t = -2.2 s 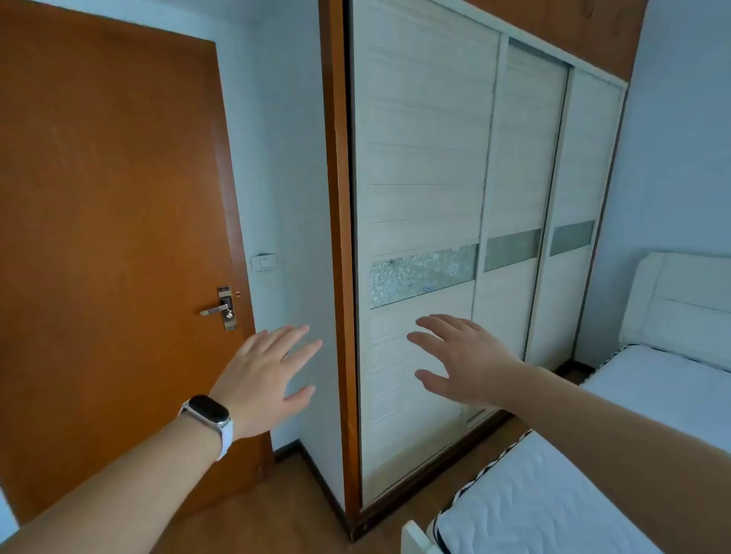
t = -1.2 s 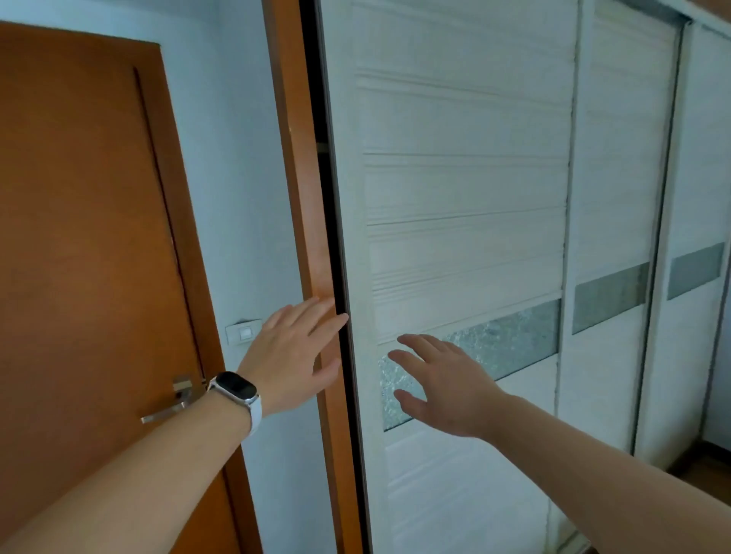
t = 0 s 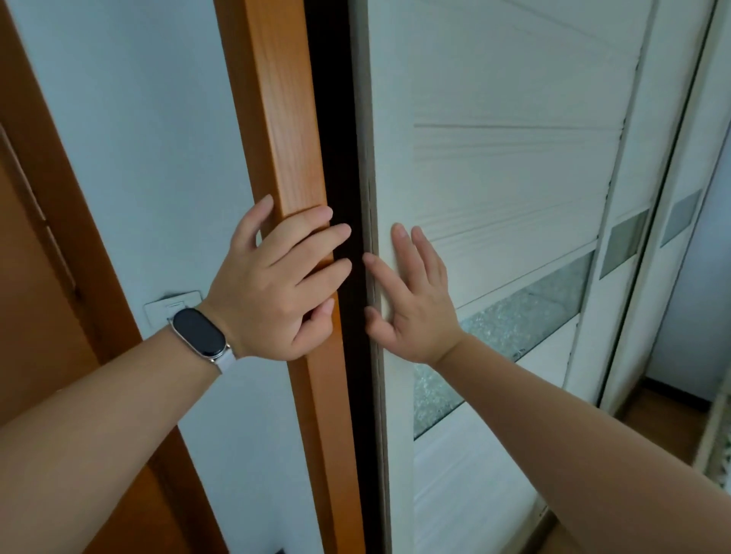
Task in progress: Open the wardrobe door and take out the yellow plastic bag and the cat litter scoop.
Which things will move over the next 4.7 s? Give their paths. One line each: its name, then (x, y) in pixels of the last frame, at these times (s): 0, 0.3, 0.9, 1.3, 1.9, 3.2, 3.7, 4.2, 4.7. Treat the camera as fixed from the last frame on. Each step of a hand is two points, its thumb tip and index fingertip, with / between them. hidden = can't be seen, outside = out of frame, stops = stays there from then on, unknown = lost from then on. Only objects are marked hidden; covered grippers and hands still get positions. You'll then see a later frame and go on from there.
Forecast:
white sliding wardrobe door: (497, 274) (514, 266) (546, 236) (553, 215) (572, 196) (617, 193) (622, 196) (620, 200) (549, 380)
left hand: (329, 287)/(338, 255) (331, 286)/(335, 257) (505, 206)/(507, 147) (501, 187)/(511, 118) (534, 181)/(531, 118) (596, 171)/(596, 121) (607, 169)/(608, 122) (606, 171)/(608, 133) (472, 293)/(466, 284)
right hand: (366, 299)/(368, 245) (397, 286)/(403, 234) (449, 272)/(478, 225) (468, 265)/(499, 220) (507, 246)/(530, 210) (566, 220)/(592, 190) (584, 212)/(604, 189) (583, 218)/(606, 191) (521, 282)/(518, 265)

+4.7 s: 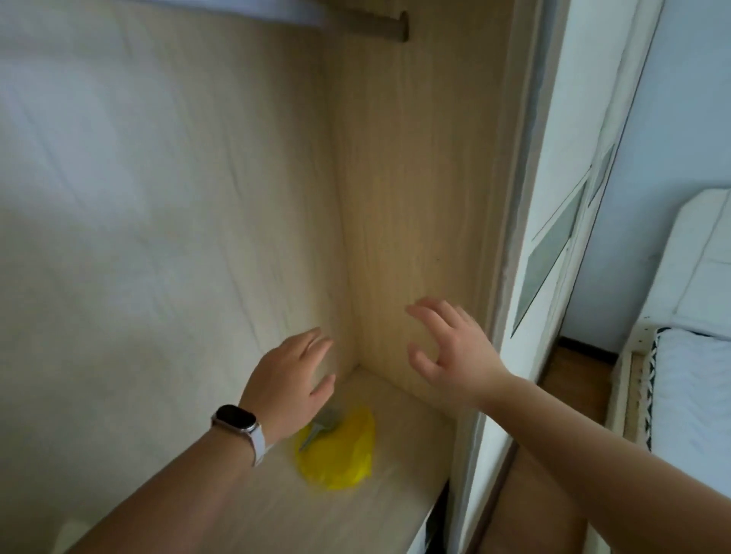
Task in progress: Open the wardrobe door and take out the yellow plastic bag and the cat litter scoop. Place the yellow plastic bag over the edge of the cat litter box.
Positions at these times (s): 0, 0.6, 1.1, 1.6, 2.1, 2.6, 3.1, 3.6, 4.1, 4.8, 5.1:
yellow plastic bag: (338, 452) (338, 452) (338, 452) (338, 452) (339, 466) (331, 465) (285, 486) outside outside hidden hidden
gray-blue cat litter scoop: (323, 423) (323, 423) (323, 423) (324, 419) (322, 437) (308, 424) (252, 427) (180, 547) outside hidden hidden
left hand: (332, 372)/(330, 343) (302, 463)/(293, 441) (318, 449)/(309, 437) (318, 442)/(307, 434) (314, 453)/(305, 458) (302, 444)/(292, 449) (241, 463)/(234, 482) outside outside unknown
right hand: (411, 347)/(408, 309) (365, 431)/(363, 407) (357, 451)/(362, 434) (352, 476)/(356, 447) (356, 477)/(357, 466) (346, 460)/(351, 454) (307, 460)/(304, 445) (261, 547)/(244, 540) outside unknown

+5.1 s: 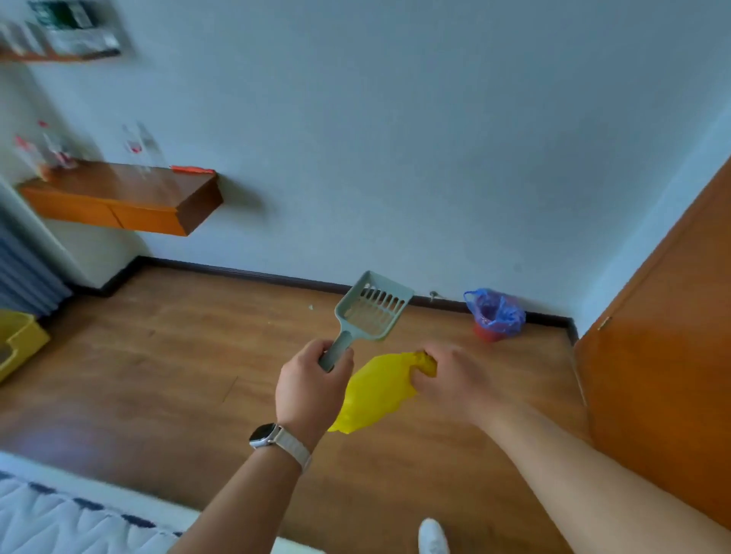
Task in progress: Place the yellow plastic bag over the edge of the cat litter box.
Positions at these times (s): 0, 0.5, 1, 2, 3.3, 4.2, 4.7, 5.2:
yellow plastic bag: (377, 390) (336, 267) (265, 234) (17, 237) outside outside outside outside
gray-blue cat litter scoop: (367, 313) (296, 239) (214, 213) outside outside outside outside outside
left hand: (347, 350)/(345, 356) (289, 275)/(288, 277) (212, 246)/(212, 247) outside outside outside outside outside
right hand: (409, 370)/(417, 370) (352, 260)/(351, 257) (279, 230)/(278, 228) (41, 225)/(46, 230) outside outside outside outside

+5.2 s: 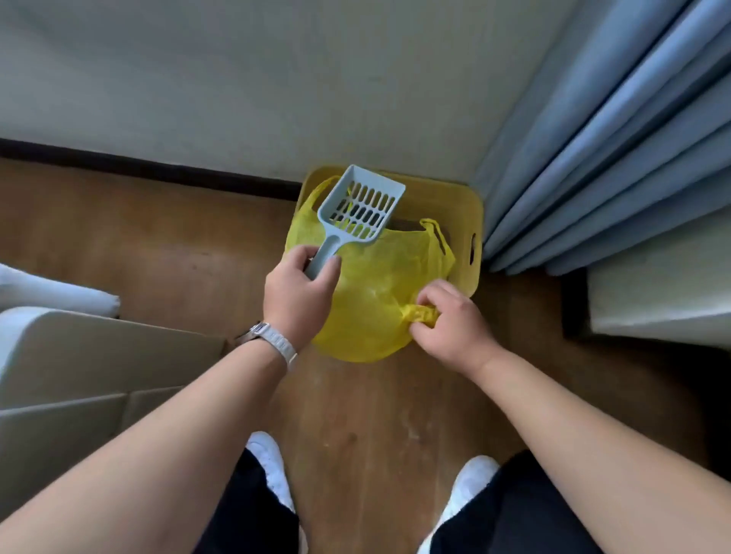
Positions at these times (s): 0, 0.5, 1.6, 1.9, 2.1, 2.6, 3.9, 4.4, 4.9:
yellow plastic bag: (368, 291) (355, 308) (338, 299) (338, 299) (357, 312) (344, 307) (329, 318) (346, 322) (377, 330)
gray-blue cat litter scoop: (354, 214) (348, 268) (414, 258) (420, 251) (420, 262) (379, 263) (377, 295) stops
left hand: (335, 255)/(328, 258) (340, 289)/(337, 295) (414, 297)/(407, 285) (392, 292)/(388, 277) (355, 282)/(348, 267) (309, 283)/(307, 281) (327, 285)/(315, 288) (334, 288)/(332, 276) (356, 289)/(350, 285)
right hand: (416, 323)/(420, 313) (379, 334)/(381, 324) (407, 283)/(407, 295) (429, 265)/(436, 275) (432, 268)/(442, 276) (391, 269)/(399, 278) (371, 289)/(362, 264) (374, 293)/(373, 291) (386, 314)/(385, 318)

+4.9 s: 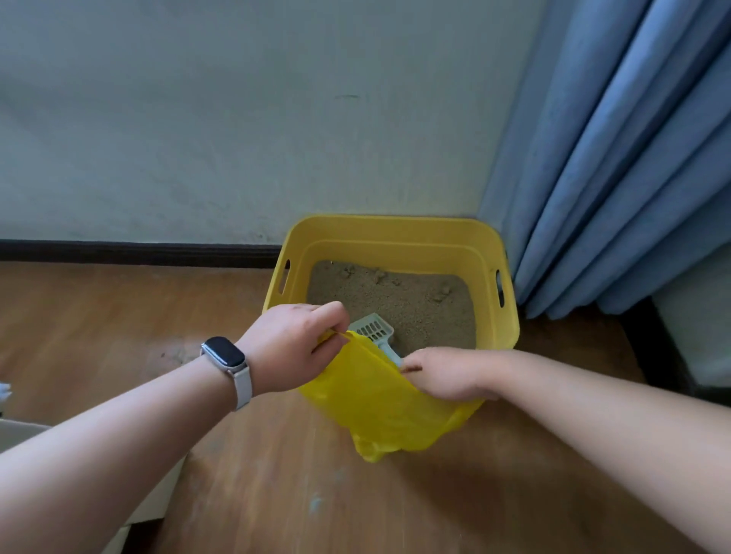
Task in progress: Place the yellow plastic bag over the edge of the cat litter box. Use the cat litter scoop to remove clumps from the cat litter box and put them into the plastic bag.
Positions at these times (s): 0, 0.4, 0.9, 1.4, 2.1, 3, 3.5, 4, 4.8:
yellow plastic bag: (383, 400) (380, 415) (400, 445) (385, 465) (372, 425) (360, 409) stops
gray-blue cat litter scoop: (375, 336) (375, 336) (375, 336) (375, 336) (375, 336) (345, 330) (339, 320) (409, 310) (442, 311)
left hand: (345, 337)/(337, 333) (335, 378)/(328, 374) (394, 418)/(360, 424) (371, 474)/(359, 448) (322, 435)/(337, 382) (312, 350)/(307, 340) (315, 343)/(299, 346) stops
right hand: (396, 379)/(397, 388) (432, 452)/(411, 391) (417, 448)/(416, 395) (432, 475)/(422, 452) (419, 460)/(390, 396) (372, 348)/(377, 336) (373, 345)/(381, 341) (445, 312)/(457, 311) (473, 311)/(481, 302)

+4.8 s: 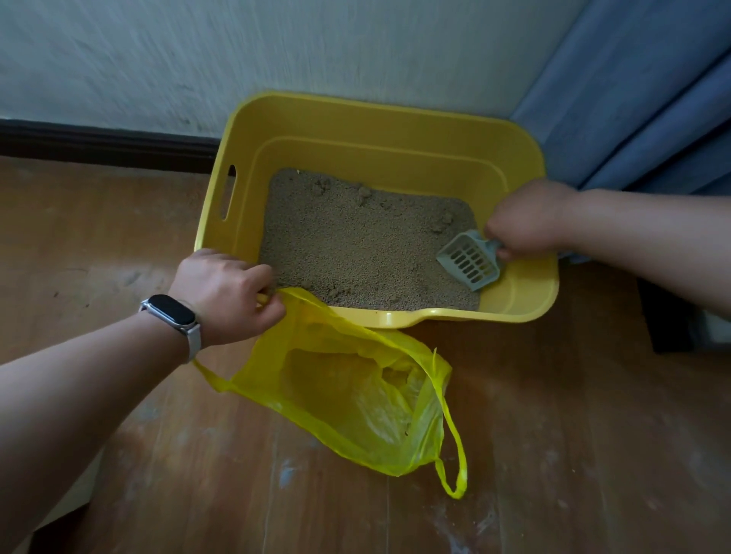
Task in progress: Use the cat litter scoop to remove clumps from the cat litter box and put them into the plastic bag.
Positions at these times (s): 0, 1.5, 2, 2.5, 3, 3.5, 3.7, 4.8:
gray-blue cat litter scoop: (472, 258) (321, 276) (316, 266) (362, 228) (372, 227) (385, 218) (386, 223) (359, 347)
clumps of cat litter: hidden hidden hidden (355, 231) (367, 233) (382, 222) (382, 226) (306, 409)
right hand: (496, 254)/(505, 241) (327, 283)/(345, 291) (322, 281)/(332, 282) (386, 255)/(391, 263) (396, 256)/(397, 266) (411, 250)/(413, 265) (417, 258)/(422, 269) (414, 351)/(405, 343)

